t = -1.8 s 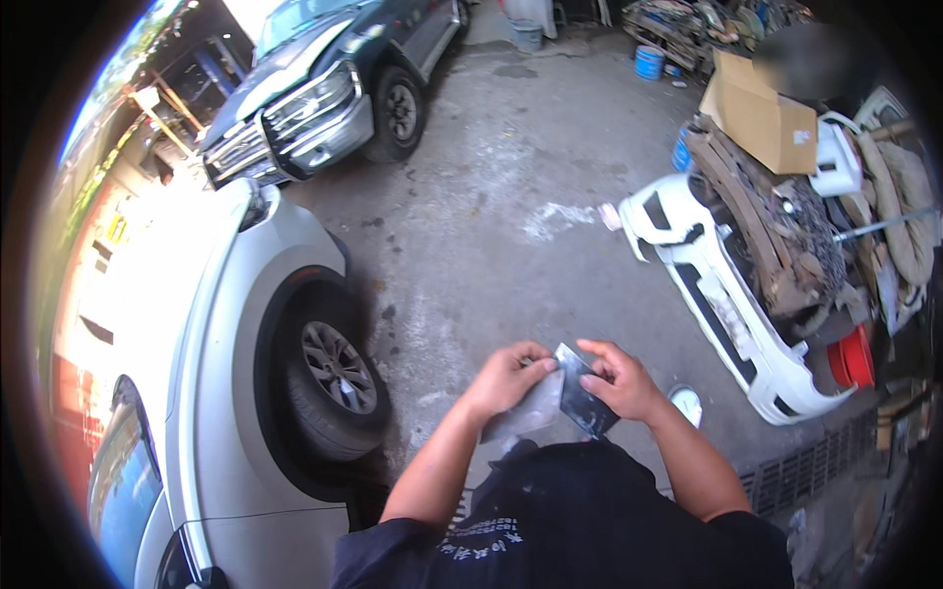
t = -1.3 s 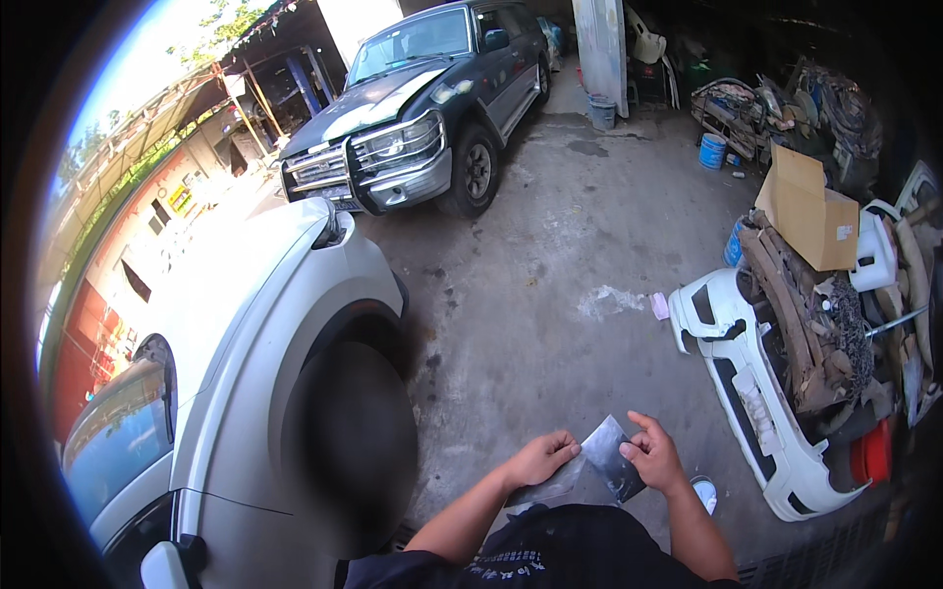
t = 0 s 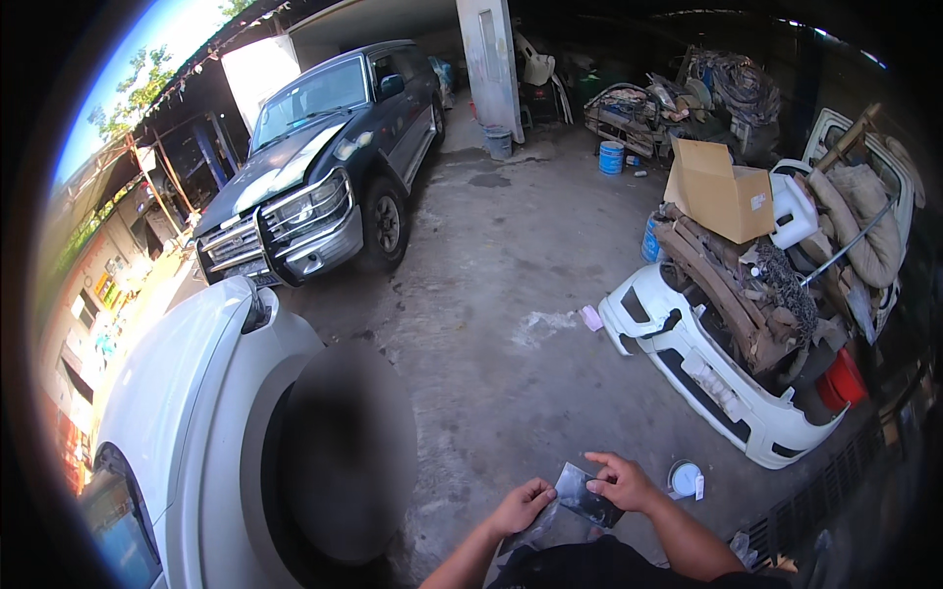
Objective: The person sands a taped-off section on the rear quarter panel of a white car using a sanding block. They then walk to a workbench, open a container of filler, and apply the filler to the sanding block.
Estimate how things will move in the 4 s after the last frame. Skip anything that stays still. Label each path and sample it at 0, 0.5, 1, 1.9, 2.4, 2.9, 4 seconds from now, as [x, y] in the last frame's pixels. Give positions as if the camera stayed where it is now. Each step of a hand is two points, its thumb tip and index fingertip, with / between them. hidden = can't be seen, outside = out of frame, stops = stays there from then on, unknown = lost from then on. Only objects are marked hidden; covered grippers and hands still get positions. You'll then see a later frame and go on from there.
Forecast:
rectangular metal filler spreader: [586, 495] [634, 488] [706, 498] [697, 409] [672, 338] [662, 304] hidden
rectangular metal filler spreader: [533, 527] [585, 528] [666, 514] [672, 451] [663, 382] [666, 349] hidden
left hand: [553, 493]/[554, 496] [621, 489]/[622, 499] [702, 488]/[687, 492] [688, 416]/[677, 418] [663, 352]/[656, 354] [654, 311]/[651, 323] [644, 400]/[641, 406]
right hand: [590, 487]/[587, 457] [645, 481]/[654, 456] [730, 470]/[743, 434] [725, 442]/[732, 418] [678, 382]/[689, 365] [673, 381]/[690, 361] [699, 486]/[708, 474]

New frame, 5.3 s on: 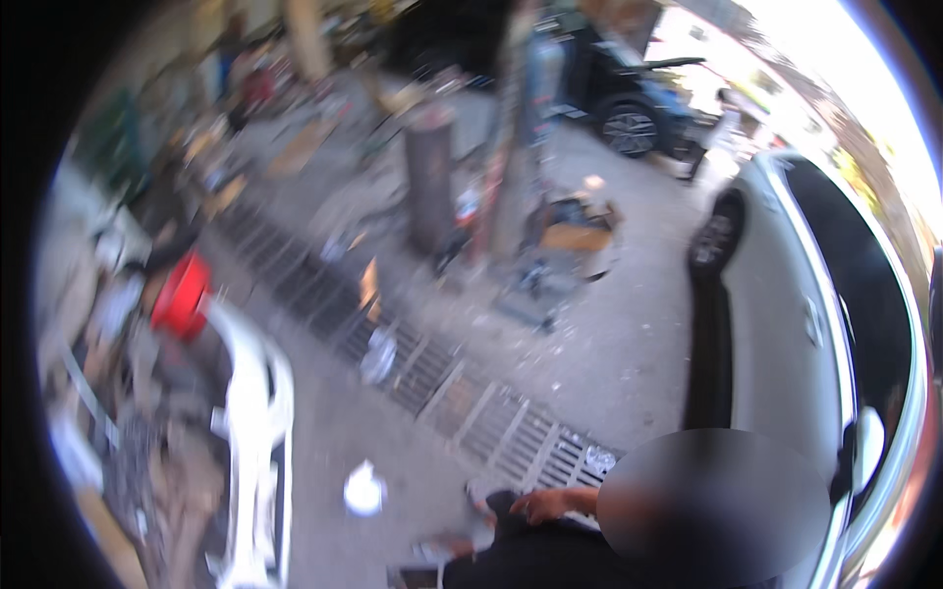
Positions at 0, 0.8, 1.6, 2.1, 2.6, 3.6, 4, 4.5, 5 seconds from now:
rectangular metal filler spreader: [414, 577] [378, 544] [355, 551] [368, 531] [382, 511] [375, 497] stops
rectangular metal filler spreader: hidden [399, 562] [385, 561] [392, 550] [400, 527] [398, 508] stops
small white hardener tube: [362, 474] [362, 474] [390, 457] [418, 469] stops
left hand: [392, 573]/[404, 577] [375, 556]/[384, 557] [358, 560]/[369, 566] [366, 540]/[375, 543] [372, 533]/[384, 530] outside outside outside outside
right hand: [534, 523]/[514, 511] [422, 472]/[413, 466] [383, 459]/[378, 441] [398, 479]/[392, 470] [398, 512]/[380, 494] [398, 499]/[379, 482] stops

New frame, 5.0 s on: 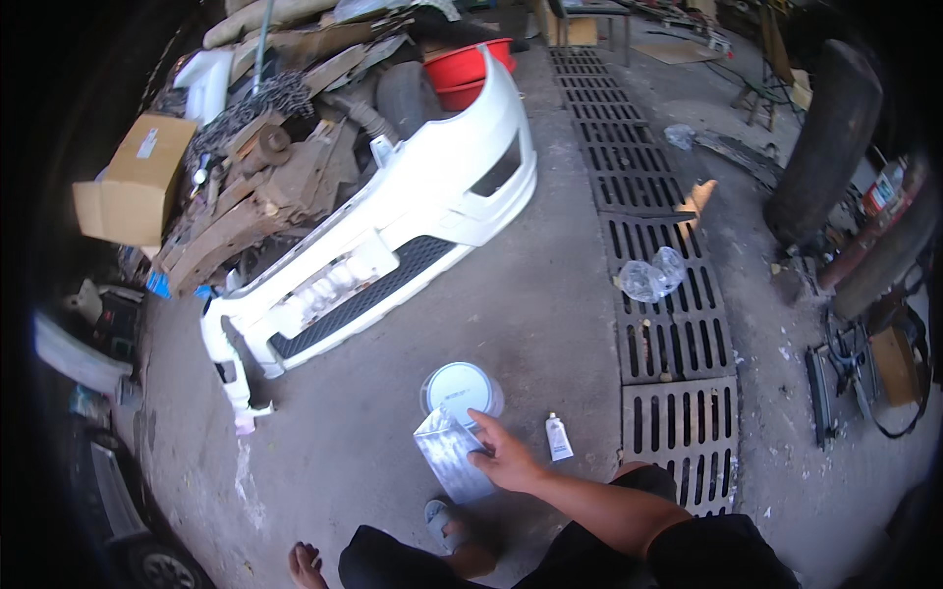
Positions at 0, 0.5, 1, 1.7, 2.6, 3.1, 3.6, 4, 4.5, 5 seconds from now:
rectangular metal filler spreader: [441, 424] [443, 408] [449, 405] [475, 426] [423, 448] [387, 465] [397, 463] [406, 468] [417, 437] [483, 377]
rectangular metal filler spreader: [457, 464] [448, 456] [414, 444] [402, 462] [401, 490] [376, 507] [381, 501] [392, 505] [390, 496] [389, 482]
round metal filler can lid: [458, 392] [458, 392] [458, 392] [458, 392] [458, 392] [461, 399] [489, 347] [581, 358] [579, 369] [579, 369]
left hand: [296, 549]/[300, 542] [435, 452]/[435, 434] [400, 434]/[397, 419] [381, 422]/[392, 441] [385, 447]/[396, 449] [352, 463]/[361, 470] [358, 458]/[366, 464] [369, 462]/[376, 469] [373, 444]/[378, 445] [371, 437]/[380, 439]
right hand: [470, 460]/[469, 414] [467, 450]/[469, 402] [480, 440]/[472, 395] [492, 427]/[494, 386] [494, 401]/[499, 377] [492, 384]/[496, 358] [515, 347]/[513, 309] [583, 385]/[562, 365] [461, 453]/[462, 409] [502, 381]/[511, 336]

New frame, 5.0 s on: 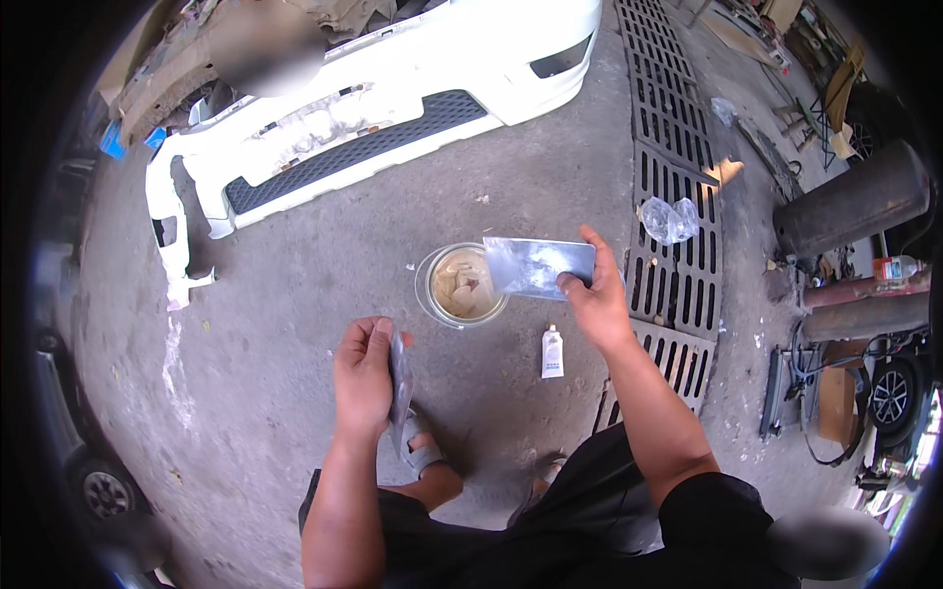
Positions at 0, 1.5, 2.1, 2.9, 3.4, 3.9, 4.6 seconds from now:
rectangular metal filler spreader: [538, 268] [460, 282] [455, 287] [452, 285] [477, 287] [521, 269] [597, 346]
rectangular metal filler spreader: [399, 389] [396, 400] [404, 399] [414, 401] [414, 399] [426, 382] [485, 382]
left hand: [383, 321]/[393, 325] [373, 335]/[381, 340] [382, 333]/[389, 339] [397, 336]/[399, 343] [397, 331]/[398, 343] [416, 330]/[409, 332] [470, 370]/[488, 327]
right hand: [563, 279]/[585, 231] [468, 291]/[470, 272] [462, 295]/[456, 272] [461, 294]/[453, 273] [488, 291]/[488, 261] [541, 277]/[538, 234] [639, 363]/[698, 324]

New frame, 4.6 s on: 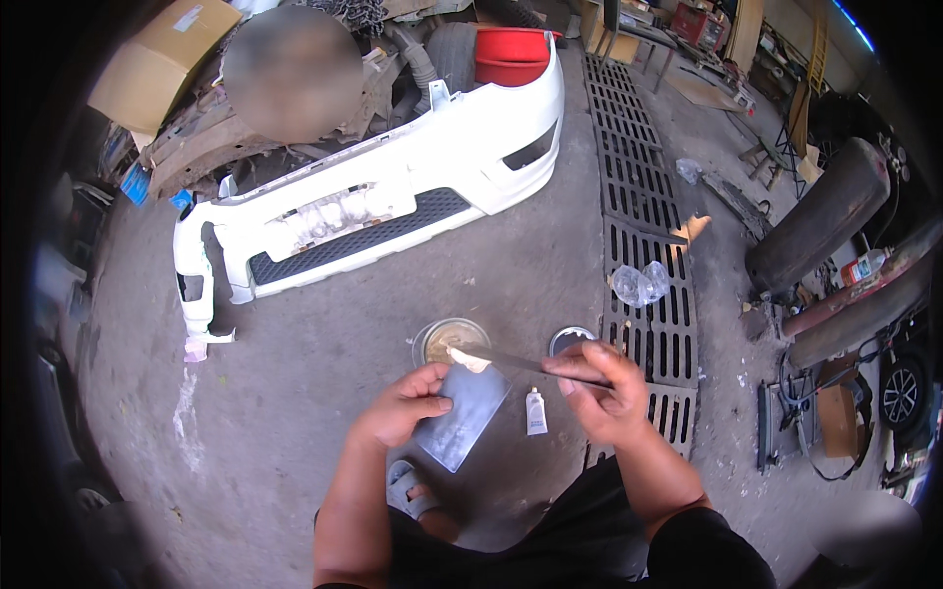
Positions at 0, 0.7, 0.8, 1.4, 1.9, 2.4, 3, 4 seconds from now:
rectangular metal filler spreader: [523, 365] [523, 393] [527, 393] [529, 363] [529, 335] [590, 303] [552, 321] [508, 340]
rectangular metal filler spreader: [463, 414] [466, 406] [468, 405] [474, 393] [480, 379] [468, 348] [472, 344] [466, 367]
left hand: [450, 403]/[465, 373] [459, 399]/[473, 372] [461, 399]/[475, 372] [465, 389]/[475, 359] [466, 380]/[473, 346] [447, 354]/[449, 318] [457, 348]/[452, 311] [446, 368]/[454, 334]
right hand: [565, 381]/[584, 339] [555, 413]/[547, 405] [557, 411]/[546, 400] [569, 382]/[540, 357] [579, 360]/[543, 330] [608, 339]/[637, 273] [568, 324]/[573, 275] [568, 367]/[556, 332]

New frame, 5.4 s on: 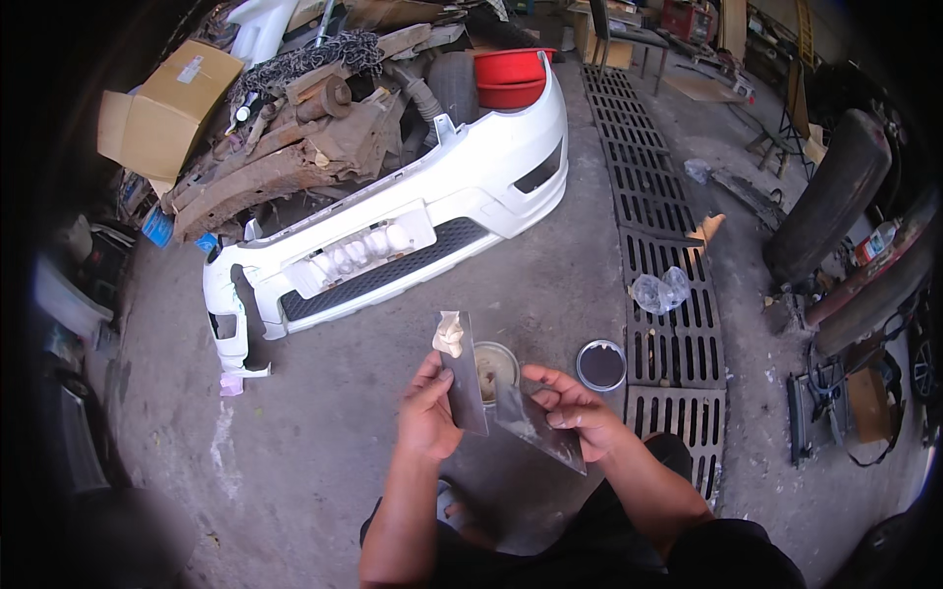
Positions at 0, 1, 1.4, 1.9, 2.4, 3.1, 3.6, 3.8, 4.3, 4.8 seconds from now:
rectangular metal filler spreader: [538, 427] [529, 368] [530, 367] [501, 371] [530, 359] [489, 398] [533, 335] [517, 358] [533, 386] [522, 387]
rectangular metal filler spreader: [461, 373] [474, 357] [489, 367] [479, 412] [485, 400] [439, 440] [471, 364] stops
left hand: [450, 374]/[456, 346] [467, 381]/[465, 345] [489, 388]/[491, 360] [467, 395]/[475, 364] [468, 401]/[477, 369] [429, 408]/[476, 385] [463, 374]/[452, 358] stops
right hand: [556, 423]/[526, 372] [547, 371]/[547, 324] [545, 363]/[544, 312] [557, 400]/[522, 383] [581, 386]/[545, 368] [497, 384]/[489, 325] [553, 352]/[574, 306] [535, 393]/[546, 349] [536, 402]/[532, 359] [533, 409]/[538, 352]

